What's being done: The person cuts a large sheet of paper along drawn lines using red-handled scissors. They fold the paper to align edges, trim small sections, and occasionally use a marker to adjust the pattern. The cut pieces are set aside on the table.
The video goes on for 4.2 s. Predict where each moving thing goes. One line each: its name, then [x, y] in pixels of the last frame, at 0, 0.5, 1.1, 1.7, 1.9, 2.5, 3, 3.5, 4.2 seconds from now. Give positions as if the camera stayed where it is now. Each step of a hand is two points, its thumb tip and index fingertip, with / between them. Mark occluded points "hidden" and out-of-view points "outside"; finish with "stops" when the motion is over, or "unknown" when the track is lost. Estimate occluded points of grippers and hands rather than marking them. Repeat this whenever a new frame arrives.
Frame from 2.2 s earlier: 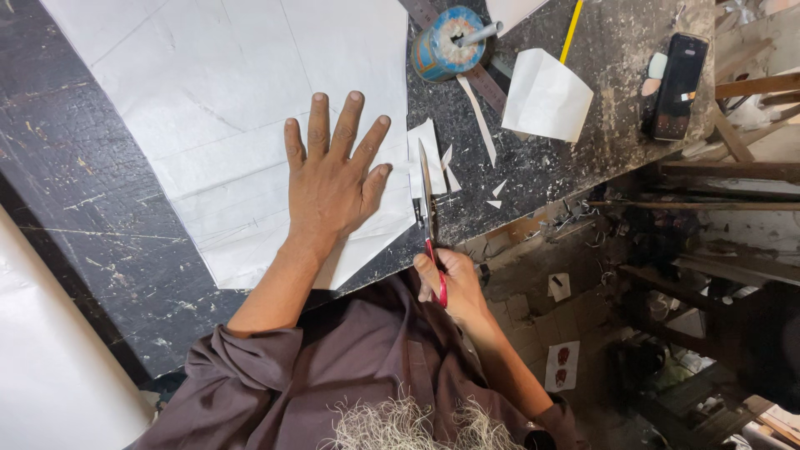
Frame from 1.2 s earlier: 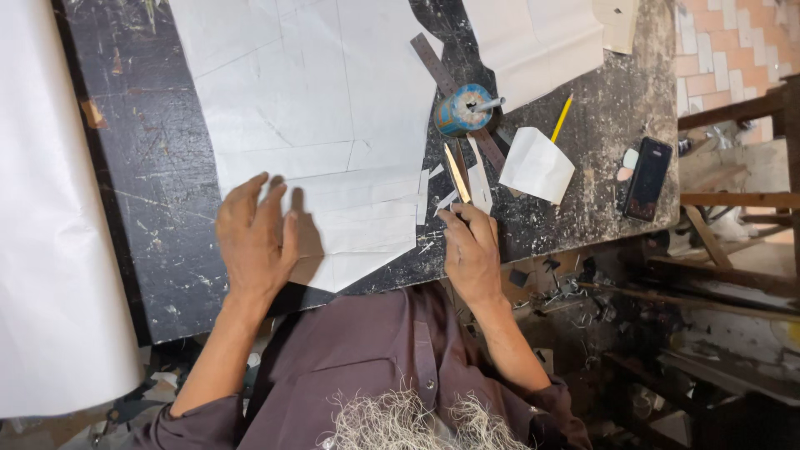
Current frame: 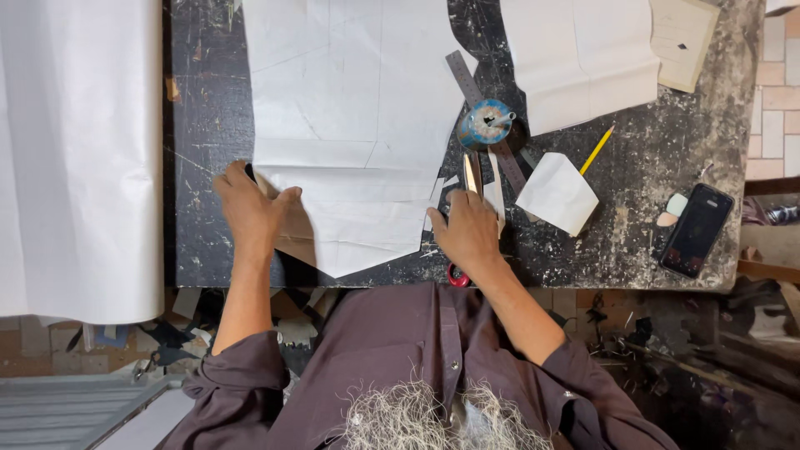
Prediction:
large white paper pattern: [350, 100] [322, 85] [319, 97] [320, 92] [318, 91] [328, 81] [326, 91] [327, 94] [330, 105]
left hand: [300, 184]/[237, 154] [248, 174]/[248, 159] [242, 182]/[241, 174] [249, 235]/[246, 214] [246, 229]/[236, 201] [241, 218]/[227, 196] [377, 209]/[382, 193] [369, 208]/[376, 198] [376, 198]/[365, 194]
right hand: [429, 208]/[447, 195] [421, 183]/[451, 146] [401, 207]/[423, 139] [419, 209]/[420, 187] [419, 210]/[421, 179] [416, 205]/[418, 190] [417, 213]/[417, 187] [424, 213]/[421, 187] [400, 199]/[399, 155]

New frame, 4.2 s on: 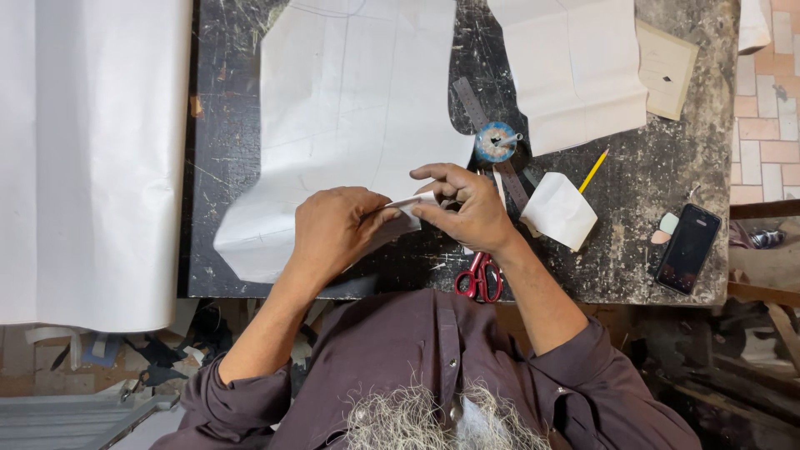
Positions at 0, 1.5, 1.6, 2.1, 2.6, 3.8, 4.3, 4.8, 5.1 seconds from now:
large white paper pattern: [352, 125] [326, 131] [322, 144] [307, 140] [329, 140] [326, 154] [325, 136] [325, 128] [328, 124]
red-handled scissors: [481, 250] [484, 243] [487, 245] [499, 284] [469, 289] [460, 276] [504, 244] [502, 224] [502, 224]
left hand: [395, 212]/[384, 208] [382, 243]/[387, 242] [390, 250]/[388, 252] [398, 238]/[408, 222] [422, 236]/[436, 213] [421, 241]/[437, 217] [373, 245]/[348, 218] [292, 242]/[244, 219] [272, 218]/[267, 208]
right hand: [417, 213]/[415, 173] [472, 280]/[486, 273] [477, 282]/[481, 277] [495, 322]/[504, 335] [465, 319]/[474, 337] [449, 312]/[456, 330] [493, 288]/[505, 278] [428, 250]/[441, 197] [437, 242]/[453, 188]

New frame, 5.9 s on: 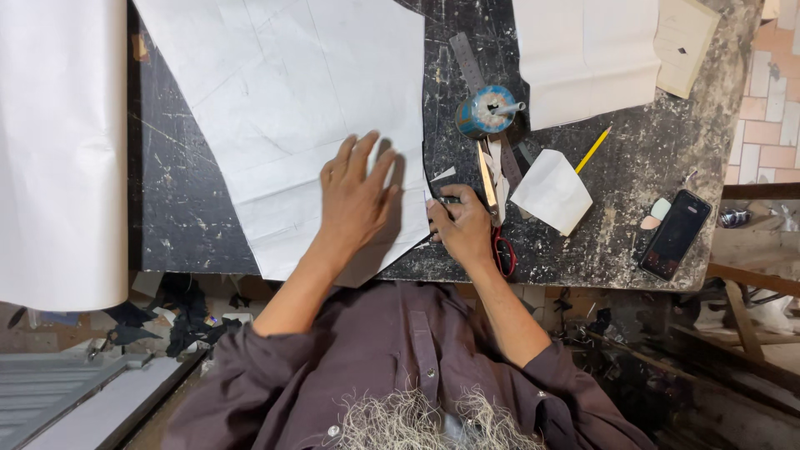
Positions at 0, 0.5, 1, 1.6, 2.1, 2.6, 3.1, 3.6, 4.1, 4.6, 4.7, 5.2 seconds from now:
large white paper pattern: [312, 106] [311, 110] [312, 112] [311, 107] [310, 110] [307, 107] [310, 113] [312, 115] [311, 110] [313, 109] [312, 107] [295, 89]
left hand: [394, 187]/[393, 149] [418, 172]/[419, 136] [422, 170]/[420, 135] [422, 171]/[420, 134] [423, 172]/[421, 134] [424, 163]/[424, 128] [398, 220]/[385, 173] [385, 195]/[386, 187] [277, 230]/[222, 216] [278, 237]/[220, 201] [271, 233]/[219, 202] [230, 215]/[192, 193]
right hand: [426, 200]/[438, 188] [425, 197]/[427, 205] [426, 195]/[427, 206] [437, 213]/[454, 221] [464, 220]/[459, 213] [457, 228]/[457, 218] [446, 224]/[449, 209] [432, 187]/[442, 154] [414, 219]/[412, 173] [410, 227]/[406, 163] [407, 226]/[409, 155] [401, 198]/[420, 122]

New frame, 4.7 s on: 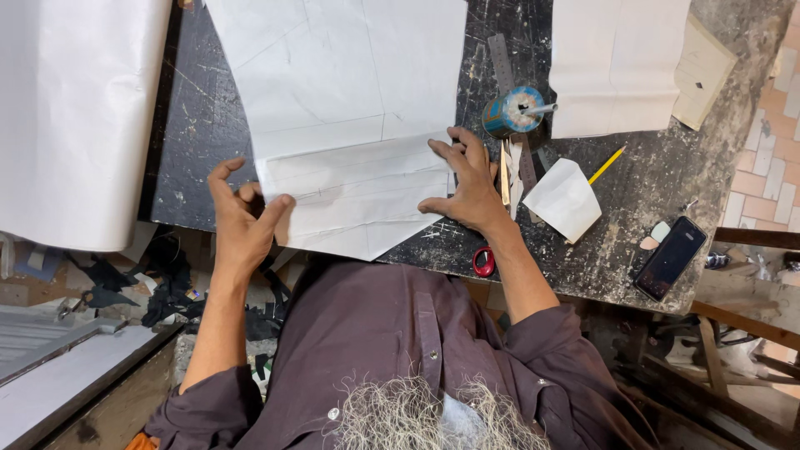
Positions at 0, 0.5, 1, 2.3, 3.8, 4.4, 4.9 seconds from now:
large white paper pattern: [346, 81] [335, 59] [320, 52] [316, 55] [335, 106] [332, 98] [356, 99]
left hand: [287, 200]/[240, 161] [250, 173]/[215, 147] [237, 166]/[201, 135] [389, 165]/[380, 155] [358, 155]/[358, 145] [378, 137]/[374, 129] [370, 146]/[371, 143]
right hand: [419, 213]/[432, 144] [421, 183]/[449, 112] [436, 162]/[441, 144] [425, 168]/[426, 145] [419, 130]/[418, 117] [402, 140]/[407, 121] [392, 172]/[404, 135]

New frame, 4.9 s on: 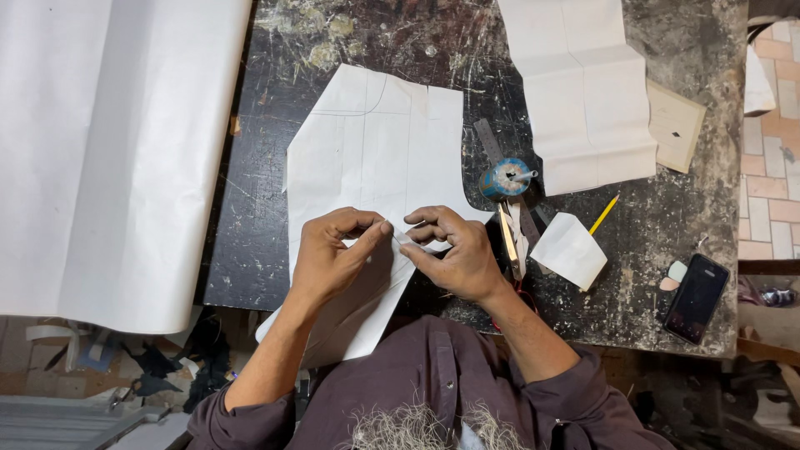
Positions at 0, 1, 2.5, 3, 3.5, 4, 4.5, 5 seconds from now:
large white paper pattern: [369, 194] [375, 182] [358, 182] [364, 187] [366, 186] [365, 188] [356, 179] [356, 185]
red-handled scissors: [515, 265] [515, 265] [520, 275] [574, 290] [605, 275] [579, 270] stops
short wide white paper strip: hidden [519, 262] [519, 262] [519, 262] [518, 268] [503, 281] [463, 263] [463, 262]
left hand: [383, 229]/[385, 227] [408, 271]/[400, 261] [446, 295]/[445, 245] [416, 263]/[420, 247] [412, 281]/[419, 272] [431, 312]/[433, 284] [425, 304]/[425, 295] [425, 306]/[431, 297]
right hand: [404, 249]/[411, 217] [422, 288]/[436, 253] [503, 314]/[519, 308] [549, 324]/[562, 316] [515, 301]/[521, 275] [513, 305]/[515, 297] [479, 303]/[466, 283] [482, 289]/[485, 276]

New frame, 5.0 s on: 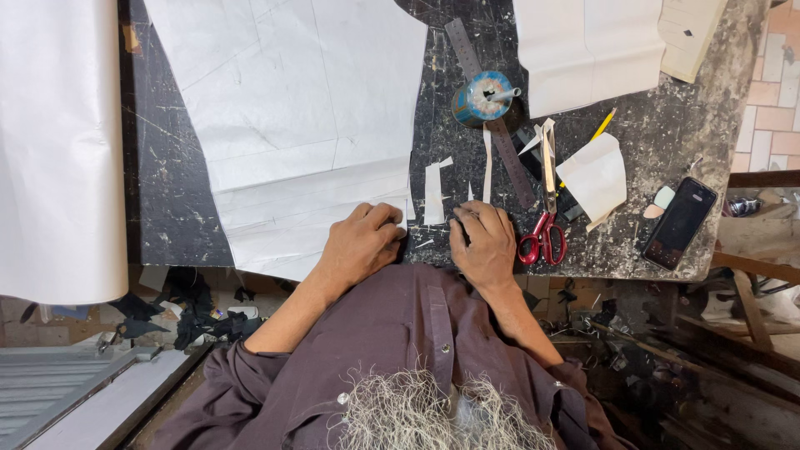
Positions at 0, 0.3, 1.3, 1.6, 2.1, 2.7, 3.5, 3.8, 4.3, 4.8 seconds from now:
large white paper pattern: [300, 106] [300, 108] [302, 95] [298, 96] [303, 111] [303, 111] [317, 112] [317, 113] [317, 116] [322, 122]
grey pen-like glue brush: [505, 95] [505, 95] [550, 107] [508, 200] [445, 208] [457, 243] [509, 97] stops
short wide white paper strip: [434, 194] [423, 201] [423, 208] [423, 208] [423, 208] [423, 208] [423, 208] [423, 208] [428, 211] [425, 217]
left hand: [393, 244]/[398, 234] [387, 241]/[384, 231] [486, 125]/[478, 40] [402, 252]/[393, 206] [387, 249]/[387, 236] [387, 253]/[388, 238] [398, 257]/[403, 245] [393, 256]/[395, 247] [400, 262]/[402, 246] [402, 223]/[422, 196]
right hand: [455, 222]/[458, 209] [438, 233]/[436, 214] [570, 90]/[568, 97] [544, 189]/[526, 195] [450, 212]/[453, 203] [461, 228]/[465, 233] [503, 131]/[526, 112] [440, 224]/[452, 185] [430, 224]/[448, 197] [427, 232]/[438, 205]

